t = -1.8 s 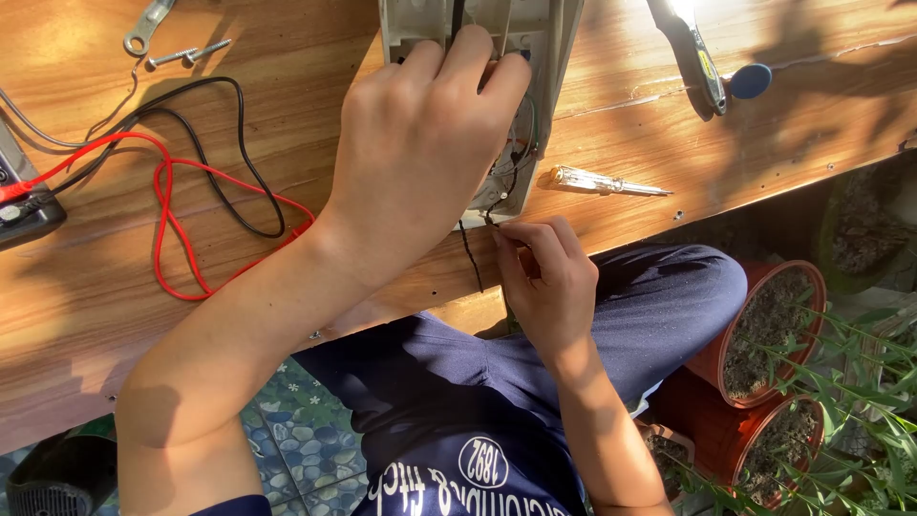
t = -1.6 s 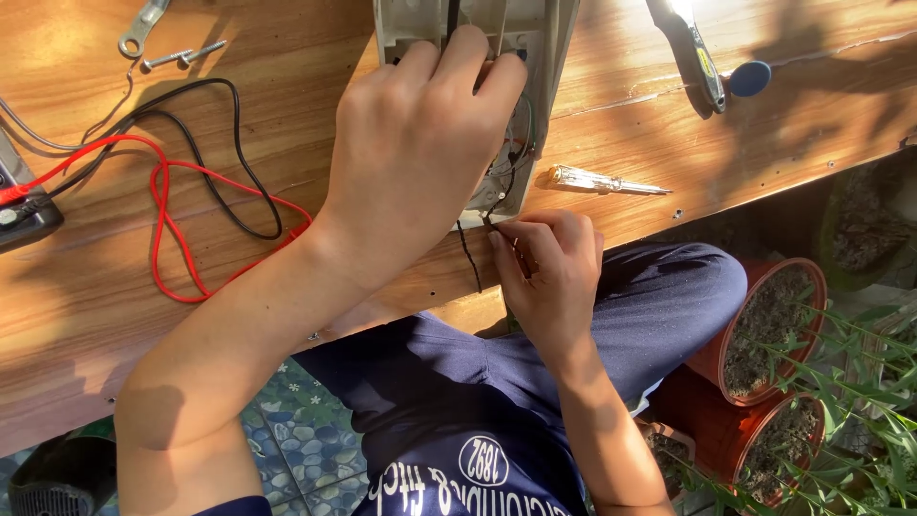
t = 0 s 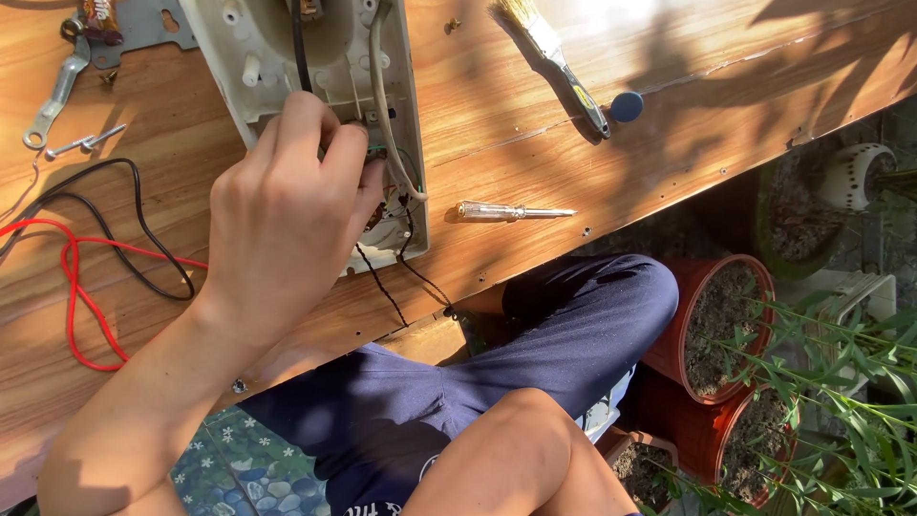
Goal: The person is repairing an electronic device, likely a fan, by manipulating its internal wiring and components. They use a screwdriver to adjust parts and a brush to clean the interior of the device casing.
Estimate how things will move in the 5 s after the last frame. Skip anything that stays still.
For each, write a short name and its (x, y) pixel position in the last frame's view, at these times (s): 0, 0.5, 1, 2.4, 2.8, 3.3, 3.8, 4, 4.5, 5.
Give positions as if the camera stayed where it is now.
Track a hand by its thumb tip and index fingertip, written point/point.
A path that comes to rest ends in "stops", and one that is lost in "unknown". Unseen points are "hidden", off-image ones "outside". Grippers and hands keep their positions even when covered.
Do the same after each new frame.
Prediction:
beige plastic fan casing: (322, 79) (333, 85) (329, 109) (327, 106) (331, 101) (325, 96) (326, 101) stops
thin black pull cord: (408, 265) (408, 265) (408, 265) (429, 286) (421, 286) (421, 283) (422, 281) (413, 281) (409, 272) (410, 243)
left hand: (361, 159)/(332, 172) (367, 159)/(345, 161) (347, 160)/(332, 179) (306, 163)/(336, 184) (312, 164)/(337, 181) (319, 159)/(337, 174) (301, 162)/(336, 173) (305, 160)/(336, 174) stops

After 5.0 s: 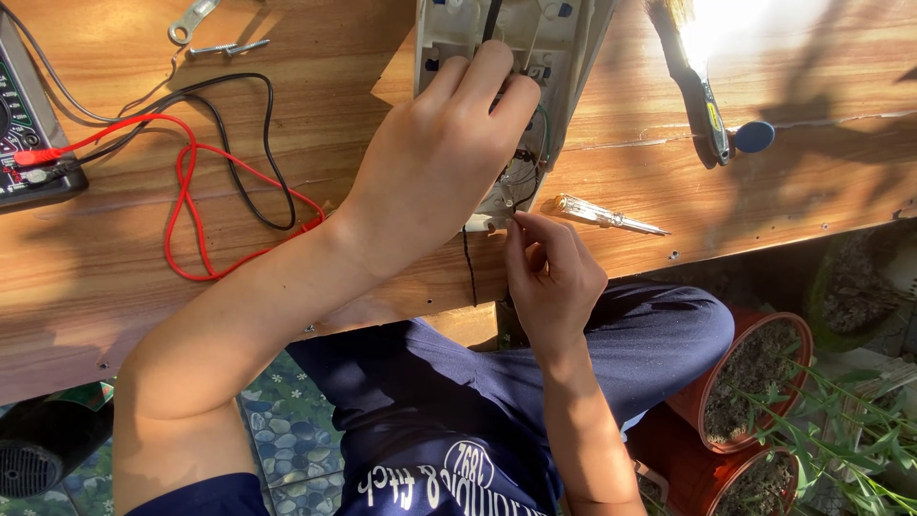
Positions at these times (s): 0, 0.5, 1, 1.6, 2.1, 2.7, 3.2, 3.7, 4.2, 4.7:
beige plastic fan casing: (504, 52) (504, 52) (499, 52) (505, 49) (502, 41) (511, 35) (510, 36) (510, 31) (517, 29) (519, 31)
clear-handled tester screwdriver: (608, 216) (608, 216) (608, 216) (608, 216) (608, 216) (610, 206) (591, 209) stops
thin black pull cord: (514, 216) (492, 223) (498, 234) (513, 247) stops
small brass screw: (611, 10) (611, 10) (611, 10) (611, 10) (611, 10) (611, 10) (611, 10) (606, 11) (637, 78) (580, 83)
left hand: (458, 105)/(496, 120) (459, 104)/(495, 121) (458, 108)/(494, 123) (453, 111)/(493, 126) (466, 105)/(497, 122) (477, 107)/(501, 114) (495, 94)/(499, 119) (497, 95)/(496, 116) (478, 88)/(498, 118) (498, 86)/(512, 85)
right hand: (516, 222)/(519, 224) (502, 253)/(498, 232) (504, 231)/(521, 244) (536, 247)/(536, 241) (593, 218)/(603, 188) (594, 209)/(589, 192) (663, 135)/(654, 112) (622, 26)/(610, 14) (661, 77)/(645, 89) (585, 87)/(570, 89)

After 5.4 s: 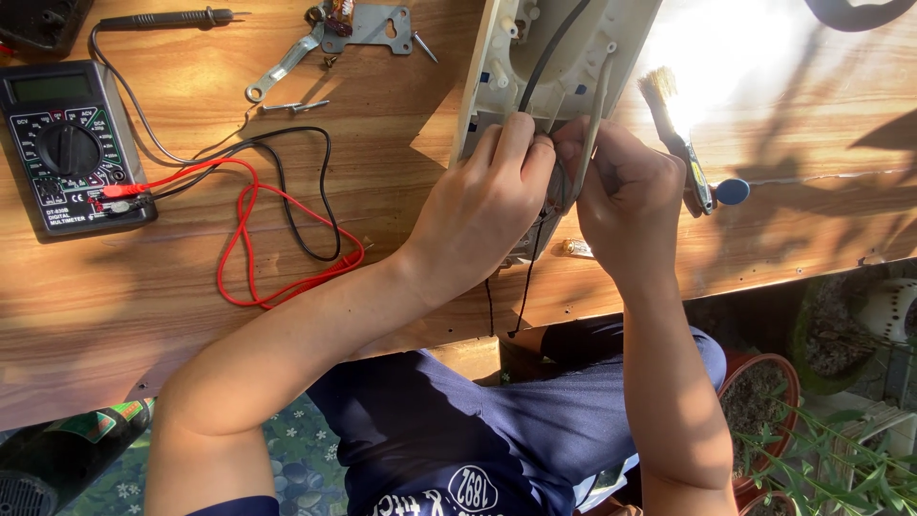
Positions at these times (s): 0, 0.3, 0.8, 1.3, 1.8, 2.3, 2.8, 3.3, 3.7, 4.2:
beige plastic fan casing: (552, 93) (546, 87) (552, 78) (562, 72) (582, 97) (572, 111) (567, 108) (571, 108) (572, 114) (569, 119)
left hand: (518, 142)/(523, 171) (530, 142)/(522, 169) (518, 146)/(519, 168) (505, 125)/(520, 146) (532, 165)/(543, 187) (551, 157)/(533, 192) (571, 156)/(534, 193) (531, 161)/(535, 192) (541, 160)/(567, 164) (539, 163)/(557, 179)
right hand: (572, 142)/(561, 170) (575, 138)/(558, 167) (579, 136)/(566, 144) (588, 153)/(566, 144) (614, 185)/(585, 166) (597, 162)/(588, 170) (608, 177)/(583, 162) (583, 161)/(588, 165) (586, 162)/(592, 164) (598, 164)/(595, 164)

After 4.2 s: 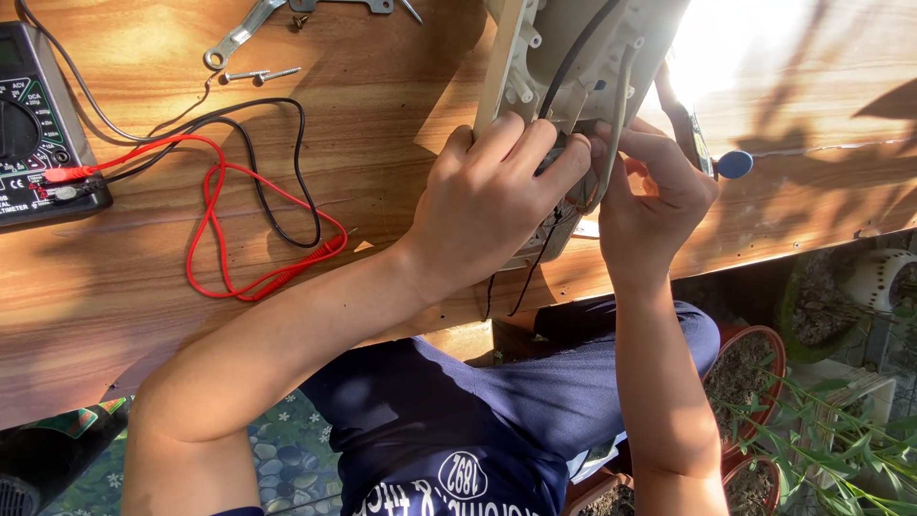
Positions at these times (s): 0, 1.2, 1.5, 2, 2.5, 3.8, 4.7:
clear-handled tester screwdriver: (589, 229) (731, 222) (709, 211) (710, 206) (702, 213) (673, 215) (666, 204)
left hand: (538, 136)/(558, 154) (549, 134)/(568, 142) (553, 134)/(570, 142) (558, 130)/(568, 141) (548, 132)/(566, 142) (526, 138)/(537, 175) (519, 136)/(533, 168)
right hand: (601, 136)/(598, 136) (779, 248)/(805, 238) (730, 233)/(763, 224) (730, 228)/(762, 219) (718, 230)/(751, 226) (656, 233)/(698, 203) (655, 226)/(708, 220)

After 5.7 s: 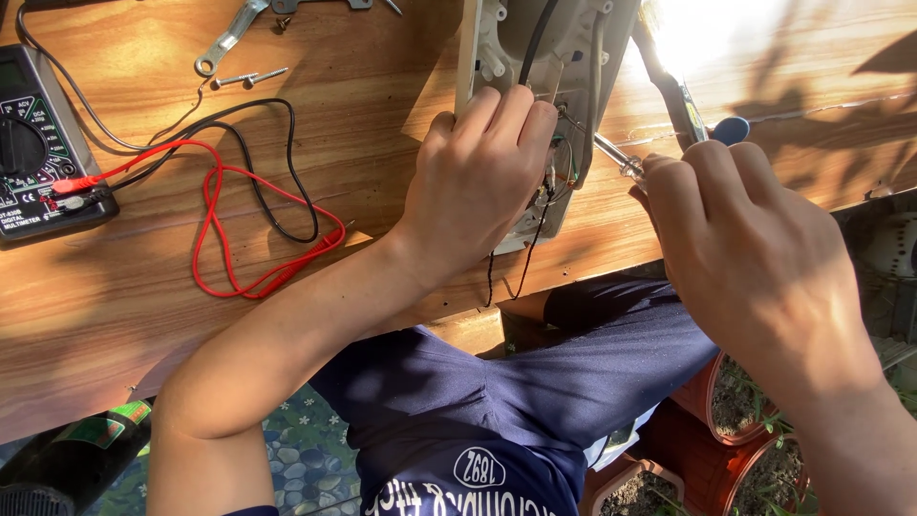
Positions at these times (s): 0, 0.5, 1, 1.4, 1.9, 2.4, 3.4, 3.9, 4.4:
beige plastic fan casing: (542, 72) (540, 74) (536, 75) (531, 95) (527, 92) (529, 87) stops
clear-handled tester screwdriver: (630, 166) (617, 162) (605, 159) (613, 161) (629, 158) (626, 158) (605, 147) (600, 148) (627, 153)
left hand: (516, 121)/(521, 147) (514, 115)/(520, 148) (502, 116)/(514, 147) (527, 137)/(519, 146) (502, 120)/(515, 152) (510, 118)/(514, 150) (507, 123)/(518, 152) (533, 139)/(523, 152) (539, 148)/(529, 153)
right hand: (651, 172)/(677, 207) (635, 199)/(653, 187) (608, 165)/(636, 153) (635, 177)/(662, 183) (636, 171)/(669, 179) (629, 172)/(656, 171) (663, 167)/(678, 212) (649, 170)/(660, 198) (618, 146)/(657, 195)

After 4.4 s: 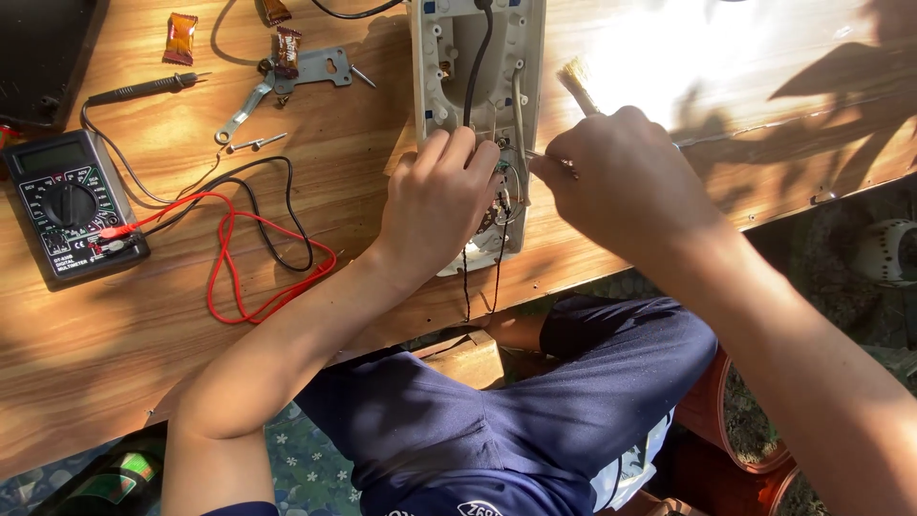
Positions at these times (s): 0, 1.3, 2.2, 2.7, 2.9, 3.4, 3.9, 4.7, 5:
beige plastic fan casing: (476, 122) (473, 125) (494, 106) (493, 120) (503, 121) (509, 110) (499, 116) (497, 112) (494, 104)
clear-handled tester screwdriver: (552, 163) (521, 179) hidden hidden hidden hidden hidden (552, 148) (566, 167)
left hand: (489, 171)/(476, 173) (488, 173)/(476, 167) (471, 151)/(482, 167) (497, 165)/(491, 160) (499, 157)/(502, 153) (499, 145)/(511, 139) (503, 168)/(508, 147) (500, 165)/(496, 152) (482, 155)/(496, 158)
right hand: (544, 159)/(582, 194) (587, 166)/(578, 197) (575, 172)/(573, 193) (584, 160)/(572, 176) (560, 148)/(562, 141) (559, 143)/(558, 127) (554, 155)/(560, 161) (570, 160)/(560, 149) (593, 178)/(591, 156)

